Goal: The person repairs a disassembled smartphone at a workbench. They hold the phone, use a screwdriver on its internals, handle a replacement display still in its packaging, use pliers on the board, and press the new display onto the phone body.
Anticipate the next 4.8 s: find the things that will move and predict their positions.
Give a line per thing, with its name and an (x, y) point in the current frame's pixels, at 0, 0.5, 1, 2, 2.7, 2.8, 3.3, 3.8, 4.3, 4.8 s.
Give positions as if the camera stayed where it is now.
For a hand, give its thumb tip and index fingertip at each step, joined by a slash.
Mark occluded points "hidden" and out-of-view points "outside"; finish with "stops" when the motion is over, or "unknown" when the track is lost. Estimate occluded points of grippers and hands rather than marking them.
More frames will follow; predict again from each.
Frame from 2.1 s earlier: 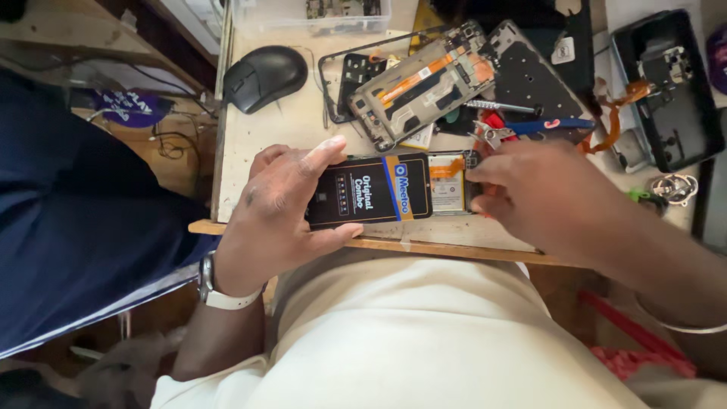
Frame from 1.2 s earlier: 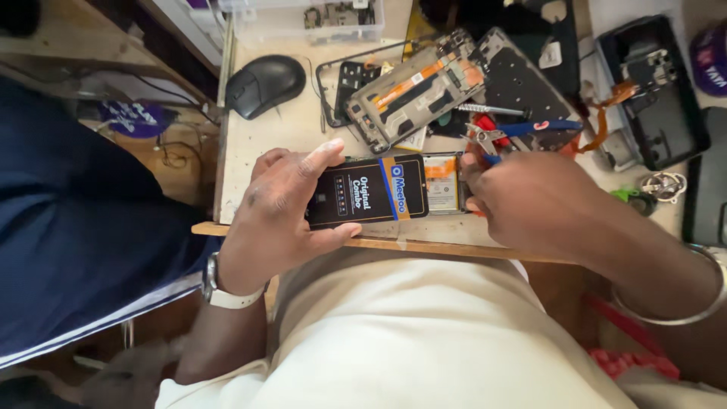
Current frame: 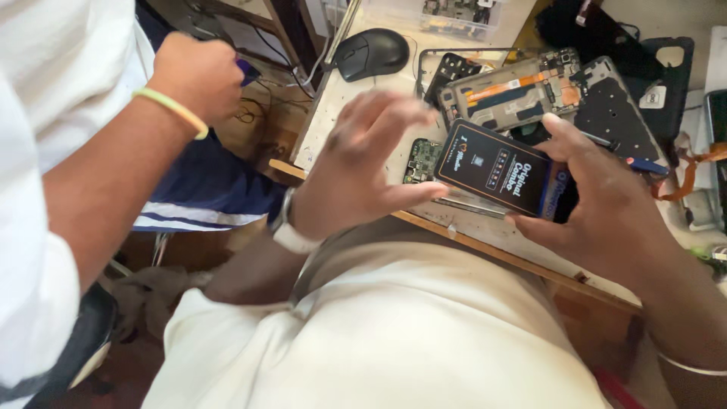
replacement display with printed film: (505, 173) (494, 173) (486, 171) (470, 163) stops
open phone body with battery: (460, 191) (455, 194) (452, 194) (444, 183) (443, 185) (444, 186) (438, 185) stops
left hand: (442, 197)/(430, 121) (423, 218)/(416, 190) (420, 250)/(411, 198) (416, 220)/(416, 183) (402, 224)/(427, 188) (399, 223)/(426, 188) (428, 265)/(430, 203) (432, 277)/(430, 202) stops
right hand: (516, 224)/(551, 117) (498, 224)/(544, 132) (490, 223)/(536, 132) (463, 216)/(515, 124) (462, 216)/(515, 126) (462, 214)/(515, 127) (462, 215)/(512, 130) stops

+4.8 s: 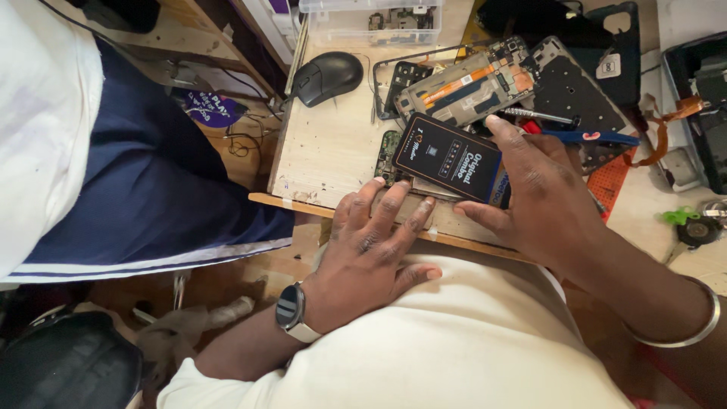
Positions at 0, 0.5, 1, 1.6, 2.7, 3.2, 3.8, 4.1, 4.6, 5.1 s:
open phone body with battery: (432, 185) (391, 159) (390, 156) (389, 156) stops
right hand: (460, 212)/(494, 119) (463, 212)/(490, 122) (452, 223)/(453, 157) (456, 223)/(455, 140) (450, 248)/(442, 164) (476, 234)/(470, 140) (491, 239)/(481, 146) (475, 247)/(455, 148) (457, 246)/(439, 140) (490, 228)/(506, 118)

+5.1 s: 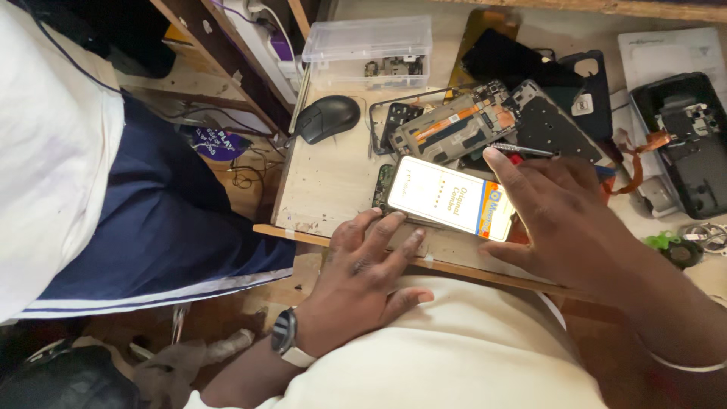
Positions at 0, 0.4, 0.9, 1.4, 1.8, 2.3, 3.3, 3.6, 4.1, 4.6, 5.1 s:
replacement display with printed film: (452, 199) (455, 197) (458, 197) (463, 181) (461, 178) (452, 163) (439, 157) (439, 157) (435, 161) stops
open phone body with battery: (385, 187) (449, 226) (462, 225) (473, 225) (471, 223) (458, 214) (442, 208) (441, 209) (442, 206) stops
left hand: (431, 298)/(417, 232) (439, 249)/(428, 161) (447, 232)/(476, 129) (449, 229)/(453, 107) (455, 230)/(448, 103) (447, 221)/(421, 95) (430, 218)/(402, 94) (431, 220)/(403, 94) (428, 221)/(404, 97) stops
right hand: (488, 254)/(496, 153) (491, 238)/(498, 140) (506, 241)/(532, 137) (498, 233)/(501, 210) (500, 235)/(506, 209) (498, 236)/(499, 207) (486, 234)/(490, 210) (486, 230)/(487, 207) (484, 227)/(489, 209) (480, 226)/(487, 192) (478, 228)/(483, 192)

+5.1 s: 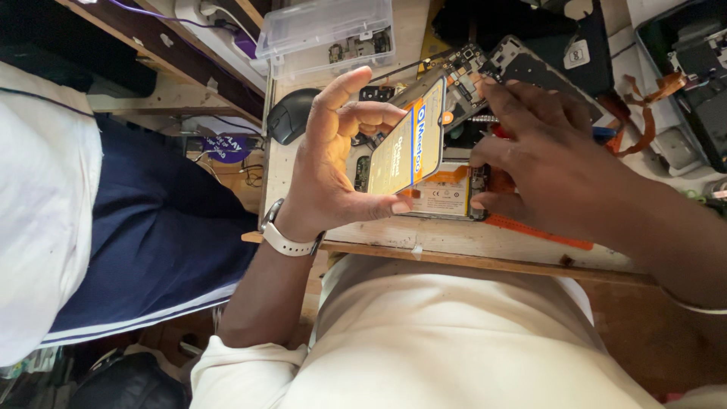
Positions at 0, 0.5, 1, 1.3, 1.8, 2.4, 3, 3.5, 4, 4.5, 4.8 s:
replacement display with printed film: (407, 145) (410, 140) (406, 135) (404, 136) (405, 134) (404, 133) (403, 134) (399, 132) (387, 131) (386, 134) (391, 131)
metal nail clipper: hidden hidden hidden hidden hidden hidden hidden (551, 185) (664, 150) (664, 145) (660, 131)
left hand: (407, 214)/(361, 80) (412, 206)/(364, 78) (408, 205)/(359, 75) (407, 205)/(359, 75) (410, 203)/(358, 74) (408, 204)/(352, 74) (405, 207)/(350, 72) (405, 204)/(352, 65) (392, 199)/(345, 77) stops
right hand: (479, 207)/(482, 167) (493, 185)/(478, 165) (494, 179)/(471, 172) (494, 172)/(461, 169) (488, 166)/(435, 168) (491, 166)/(450, 174) (497, 168)/(448, 169) (630, 167)/(591, 151) (709, 126)/(685, 115) (688, 122)/(668, 106) (699, 114)/(676, 96)

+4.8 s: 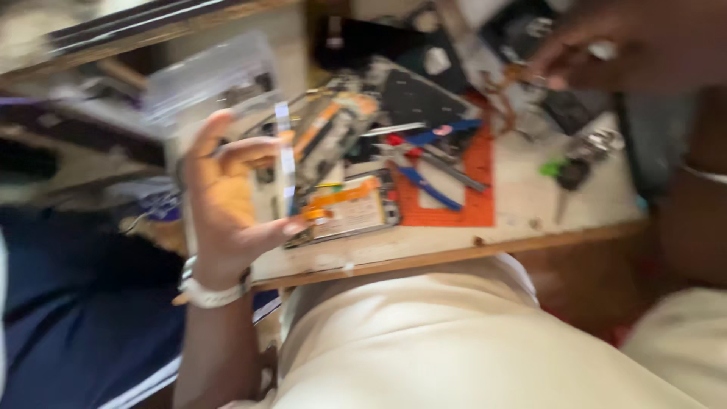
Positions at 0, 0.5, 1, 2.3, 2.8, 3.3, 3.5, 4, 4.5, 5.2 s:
grey phone midframe with orange flex cable: (329, 127) (329, 127) (329, 127) (329, 127) (329, 127) (329, 127) (329, 127) (329, 127) (323, 131) (337, 70)
metal nail clipper: (532, 105) (529, 77) (500, 76) (391, 194) (384, 186) (385, 183) (383, 182) (470, 178) (460, 184) (460, 184)
left hand: (305, 228)/(226, 121) (309, 228)/(232, 117) (312, 226)/(230, 117) (320, 228)/(231, 118) (321, 228)/(233, 118) (319, 226)/(235, 116) (321, 227)/(235, 118) (320, 225)/(233, 116) (316, 218)/(228, 110) (317, 218)/(229, 112)
right hand: (554, 85)/(535, 73) (545, 43)/(535, 39) (502, 62)/(512, 42) (406, 182)/(404, 162) (394, 210)/(390, 168) (399, 208)/(395, 165) (401, 215)/(393, 164) (461, 165)/(467, 156) (372, 147)/(314, 100) (399, 94)/(377, 15)

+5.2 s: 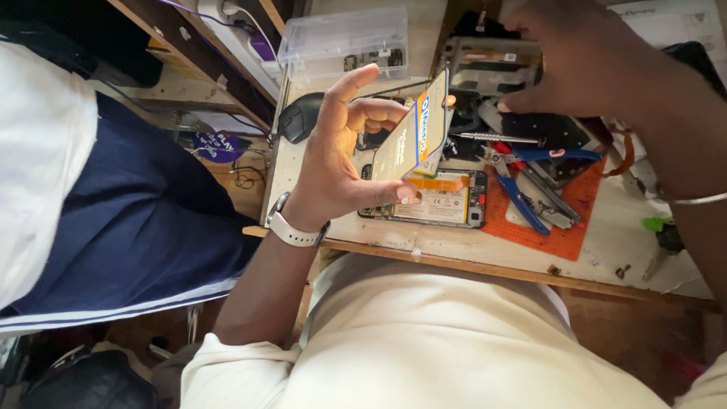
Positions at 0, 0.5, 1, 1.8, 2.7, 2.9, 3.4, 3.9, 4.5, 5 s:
grey phone midframe with orange flex cable: (494, 68) (481, 58) (481, 58) (493, 52) (506, 66) (506, 61) (495, 58) (490, 63) (502, 67) (505, 89)
right hand: (508, 109)/(517, 28) (468, 142)/(462, 105) (470, 121)/(484, 113) (480, 118)/(475, 105) (472, 133)/(479, 118) (463, 131)/(473, 105) (470, 130)/(480, 119) (479, 129)/(488, 128) (475, 135)/(466, 114) (541, 221)/(539, 206)

